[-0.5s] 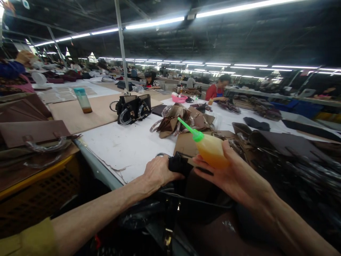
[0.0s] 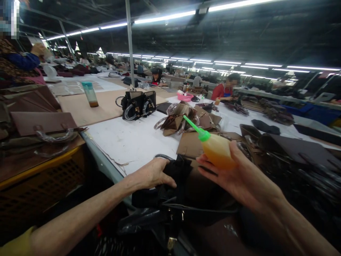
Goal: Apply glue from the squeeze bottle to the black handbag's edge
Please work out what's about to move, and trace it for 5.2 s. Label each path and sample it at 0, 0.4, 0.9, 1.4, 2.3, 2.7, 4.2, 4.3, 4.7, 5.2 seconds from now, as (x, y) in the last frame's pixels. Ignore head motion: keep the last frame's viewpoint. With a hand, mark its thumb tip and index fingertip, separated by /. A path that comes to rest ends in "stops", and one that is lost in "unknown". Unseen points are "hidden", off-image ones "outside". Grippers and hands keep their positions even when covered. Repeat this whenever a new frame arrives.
glue squeeze bottle with green nozzle: (217, 150) (215, 150) (216, 152) (220, 154) (220, 152) (248, 159) (219, 187) (218, 189) (221, 191) (234, 194)
black handbag with tan sides: (181, 199) (179, 205) (180, 208) (180, 205) (183, 200) (183, 199) (97, 241) (96, 242) (100, 238) (123, 223)
left hand: (173, 182)/(174, 174) (161, 175)/(185, 173) (167, 176)/(165, 180) (162, 181)/(169, 180) (175, 177)/(178, 174) (179, 162)/(181, 160) (143, 179)/(145, 174) (141, 179)/(144, 175) (146, 183)/(147, 177) (160, 172)/(161, 171)
right hand: (226, 144)/(207, 145) (223, 144)/(206, 145) (225, 145)/(208, 144) (229, 148)/(210, 146) (226, 146)/(210, 145) (261, 153)/(233, 149) (222, 191)/(224, 168) (221, 197)/(225, 172) (224, 203)/(230, 177) (238, 201)/(240, 178)

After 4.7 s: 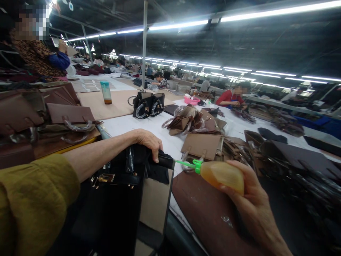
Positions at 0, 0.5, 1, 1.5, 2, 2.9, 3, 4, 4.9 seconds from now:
glue squeeze bottle with green nozzle: (220, 176) (231, 181) (245, 179) (236, 178) (229, 186) (217, 199) (216, 200) (212, 213) (215, 211)
black handbag with tan sides: (124, 201) (140, 193) (162, 172) (163, 171) (162, 171) (163, 171) (163, 172) (149, 185) (143, 209)
left hand: (158, 166)/(158, 163) (169, 159)/(170, 160) (184, 151)/(186, 153) (184, 154)/(186, 155) (183, 155)/(185, 155) (183, 156)/(184, 155) (184, 157)/(184, 156) (169, 184)/(173, 183) (164, 192)/(167, 187)
right hand: (222, 183)/(228, 166) (233, 185)/(237, 169) (247, 183)/(253, 170) (238, 180)/(242, 169) (231, 190)/(235, 177) (218, 203)/(222, 190) (217, 204)/(220, 191) (215, 212)/(216, 202) (217, 209)/(218, 201)

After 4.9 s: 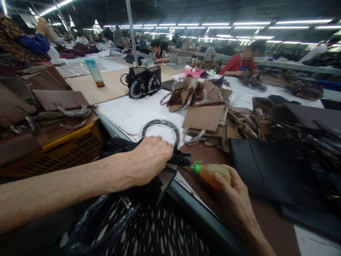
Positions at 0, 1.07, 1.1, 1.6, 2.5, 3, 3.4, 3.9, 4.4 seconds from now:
glue squeeze bottle with green nozzle: (214, 175) (212, 180) (212, 181) (211, 182) (209, 197) (212, 205) (213, 213) (213, 212) (210, 195)
black handbag with tan sides: (141, 178) (140, 187) (140, 187) (138, 188) (137, 191) (135, 192) (134, 193) (134, 193) (136, 188)
right hand: (216, 173)/(217, 167) (214, 176)/(214, 173) (214, 175)/(214, 172) (213, 176)/(212, 174) (212, 192)/(210, 183) (215, 201)/(211, 189) (217, 208)/(212, 195) (215, 208)/(209, 196) (212, 191)/(215, 183)

